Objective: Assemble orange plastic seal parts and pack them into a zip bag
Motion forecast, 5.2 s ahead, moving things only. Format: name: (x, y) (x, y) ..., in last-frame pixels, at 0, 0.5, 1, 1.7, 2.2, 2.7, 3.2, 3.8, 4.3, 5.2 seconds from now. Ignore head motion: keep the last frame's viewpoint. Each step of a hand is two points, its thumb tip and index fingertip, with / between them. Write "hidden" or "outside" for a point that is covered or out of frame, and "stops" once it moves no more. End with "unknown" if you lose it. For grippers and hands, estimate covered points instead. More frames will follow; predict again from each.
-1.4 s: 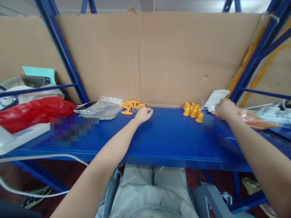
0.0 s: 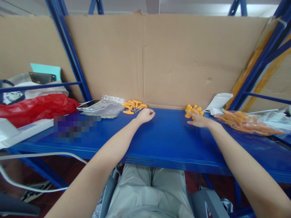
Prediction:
orange T-handle with metal spiral: (129, 112) (126, 112) (127, 112) (152, 111) (152, 114) (154, 114) (156, 114) (158, 114) (156, 113) (154, 113)
orange plastic sleeve: (192, 120) (186, 119) (186, 120) (179, 119) (172, 117) (169, 113) (169, 113) (171, 113) (166, 112) (164, 113)
left hand: (154, 113)/(154, 116) (140, 109)/(137, 103) (140, 110)/(137, 108) (153, 118)/(153, 115) (154, 120)/(154, 118) (154, 117)/(152, 121) (154, 117)/(153, 121) (156, 118)/(155, 121) (154, 116)/(155, 118) unknown
right hand: (185, 122)/(186, 111) (178, 122)/(177, 113) (179, 122)/(177, 117) (173, 122)/(173, 113) (169, 121)/(166, 119) (167, 115)/(168, 112) (170, 115)/(171, 113) (174, 114)/(174, 113) (168, 113)/(167, 108) (165, 115)/(164, 109)

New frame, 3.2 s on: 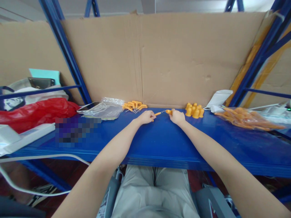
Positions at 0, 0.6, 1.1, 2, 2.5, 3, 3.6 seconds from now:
right hand: (170, 114)/(171, 113) (174, 113)/(174, 112) (169, 113)/(167, 108) (165, 114)/(164, 109) (166, 115)/(167, 111) (165, 112)/(166, 113) (166, 108)/(168, 114)

